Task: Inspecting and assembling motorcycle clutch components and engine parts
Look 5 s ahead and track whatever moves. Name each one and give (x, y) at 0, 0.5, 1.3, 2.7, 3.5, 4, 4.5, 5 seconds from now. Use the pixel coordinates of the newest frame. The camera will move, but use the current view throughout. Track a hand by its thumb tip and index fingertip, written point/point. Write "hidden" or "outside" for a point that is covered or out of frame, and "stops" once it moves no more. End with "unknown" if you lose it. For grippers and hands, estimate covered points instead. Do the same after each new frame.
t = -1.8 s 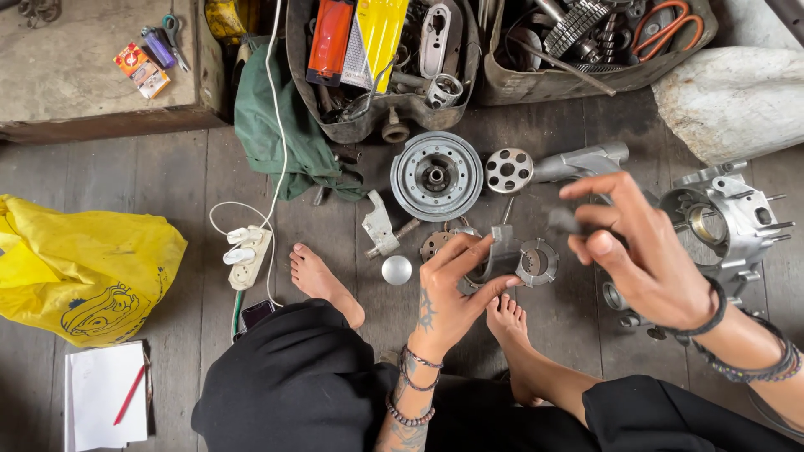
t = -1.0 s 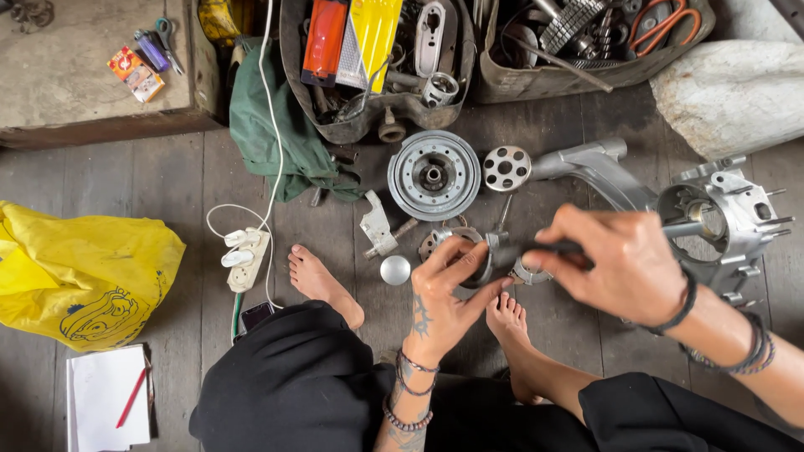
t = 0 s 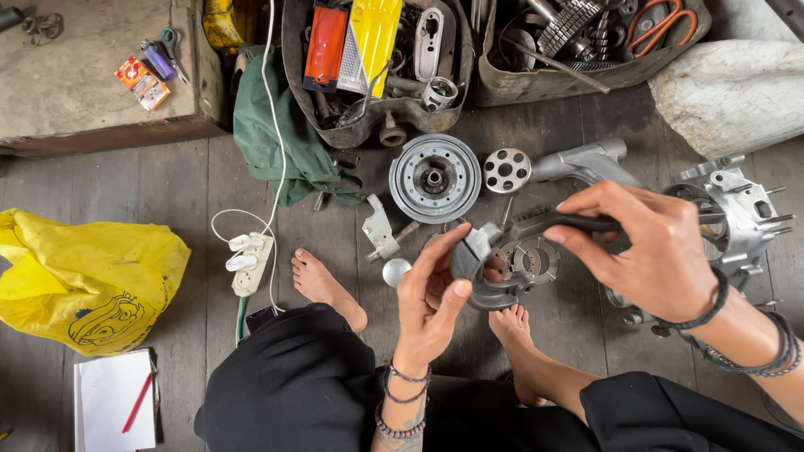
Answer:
curved metal brake shoe: (475, 271) (482, 278) (452, 279) (466, 252) (476, 304) (474, 316) (463, 316) (473, 302)
small dark wire brush: (597, 223) (605, 230) (554, 266) (614, 291) (595, 246) (586, 280) (587, 254) (584, 248)
left hand: (469, 279)/(465, 230) (460, 281)/(472, 230) (420, 276)/(439, 219) (401, 318)/(507, 218) (508, 375)/(502, 229) (488, 400)/(521, 253) (485, 402)/(467, 227) (503, 380)/(457, 216)
right hand: (549, 228)/(567, 213) (571, 238)/(574, 222) (525, 271)/(532, 270) (566, 279)/(553, 263) (539, 266)/(555, 245) (529, 320)/(534, 293) (535, 267)/(545, 248) (527, 252)/(544, 247)

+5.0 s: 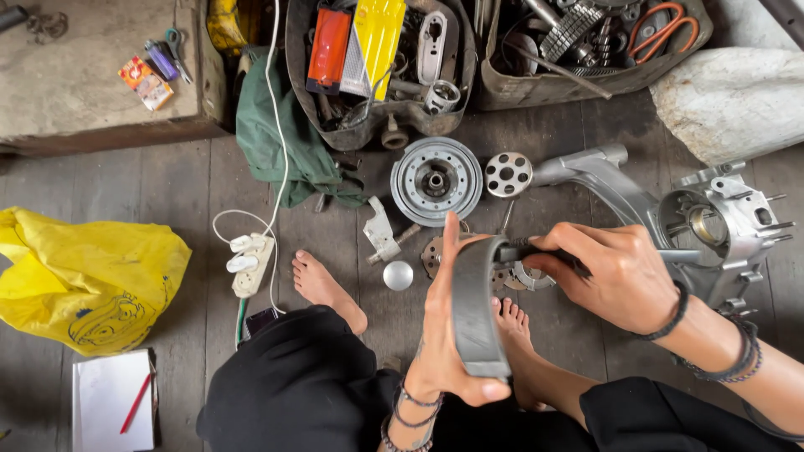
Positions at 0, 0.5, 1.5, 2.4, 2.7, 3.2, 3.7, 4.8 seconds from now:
curved metal brake shoe: (475, 308) (499, 285) (516, 237) (545, 213) stops
small dark wire brush: (584, 254) (605, 225) (548, 235) (566, 212) (535, 239) (557, 234) (556, 245) (556, 245)
blue-handled screwdriver: (506, 221) (506, 221) (506, 221) (506, 221) (506, 221) (506, 221) (510, 217) (608, 233)
left hand: (503, 385)/(459, 221) (533, 349)/(450, 215) (529, 277)/(499, 215) (488, 238)/(492, 218) (483, 236)/(483, 217) (512, 260)/(513, 257) (527, 292)/(526, 294) (555, 286)/(541, 274)
right hand: (528, 257)/(545, 252) (576, 237)/(583, 205) (515, 248)/(520, 248) (559, 226)/(562, 222) (529, 255)/(533, 244) (545, 245)/(550, 234) (499, 239)/(504, 225) (593, 244)/(586, 241)

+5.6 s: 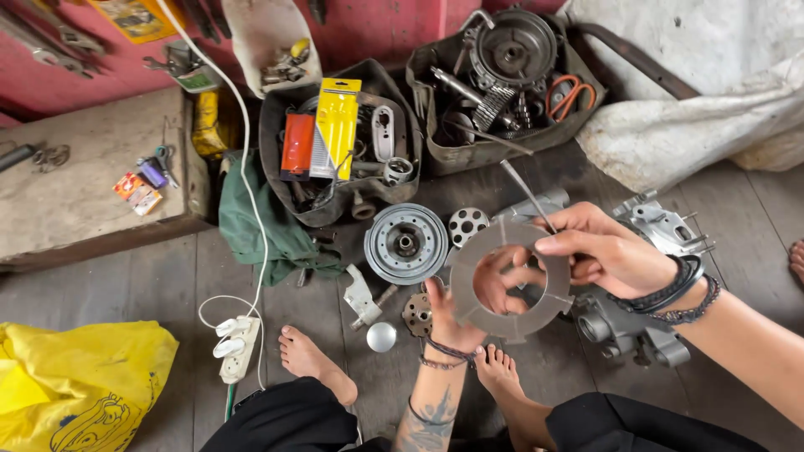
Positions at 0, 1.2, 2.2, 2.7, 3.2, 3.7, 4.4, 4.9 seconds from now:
ring-shaped clutch plate: (510, 279) (452, 328) (428, 350) (459, 345) (420, 345) (449, 352) (450, 354) (463, 361)
blue-handled screwdriver: (543, 216) (529, 260) (514, 354) (517, 352) (515, 366) (570, 363) (549, 390) (546, 394)
left hand: (429, 281)/(520, 243) (395, 359)/(453, 246) (412, 430)/(409, 287) (426, 291)/(481, 271) (379, 409)/(396, 271) (396, 404)/(438, 271) (404, 399)/(459, 275) (411, 399)/(475, 283)
right hand: (536, 242)/(523, 267) (539, 272)/(537, 288) (497, 341)/(460, 313) (489, 345)/(467, 320) (518, 342)/(484, 361) (546, 370)/(499, 352) (492, 352)/(484, 339) (490, 347)/(489, 340)

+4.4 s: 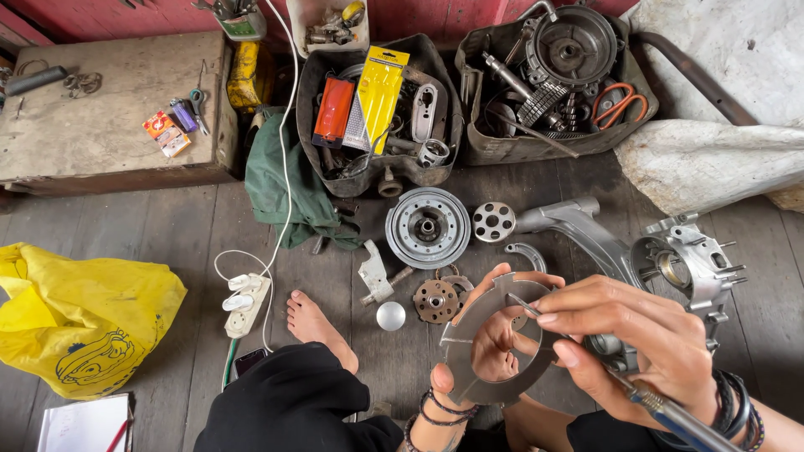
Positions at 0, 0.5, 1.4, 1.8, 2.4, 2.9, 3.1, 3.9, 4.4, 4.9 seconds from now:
ring-shaped clutch plate: (500, 339) (507, 348) (503, 351) (498, 345) (497, 347) (494, 342) (500, 344) (496, 349) (507, 344) (515, 359)
blue-handled screwdriver: (628, 388) (626, 392) (650, 382) (651, 374) (655, 378) (654, 375) (656, 364) (653, 388) (649, 384) (634, 402)
left hand: (445, 376)/(509, 262) (449, 378)/(519, 274) (438, 365)/(518, 281) (438, 352)/(514, 276) (435, 348)/(517, 278) (432, 342)/(512, 274) (441, 348)/(520, 273) (432, 348)/(524, 283) (453, 325)/(553, 279) (465, 343)/(555, 283)
right hand: (557, 342)/(547, 328) (557, 336)/(555, 329) (561, 318)/(561, 325) (556, 317)/(555, 327) (559, 320)/(561, 329) (556, 319)/(566, 333) (565, 302)/(565, 311) (562, 336)/(575, 351) (565, 328)/(563, 340) (547, 362)/(546, 364)

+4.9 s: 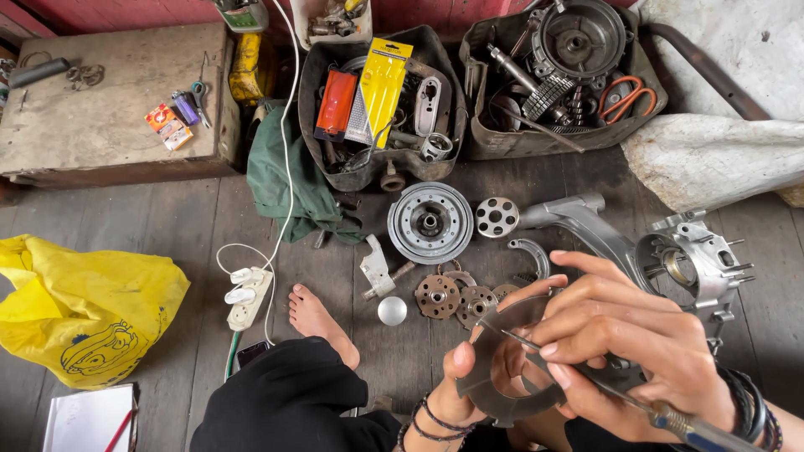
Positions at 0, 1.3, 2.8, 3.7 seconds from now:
blue-handled screwdriver: (641, 408) (637, 387) stops
left hand: (467, 343)/(560, 282) (480, 327)/(565, 293) (488, 332)/(565, 311) (477, 326)/(563, 304)
right hand: (551, 365)/(550, 367) (557, 362)/(563, 360) (549, 346)/(563, 351) (547, 350)/(562, 352)

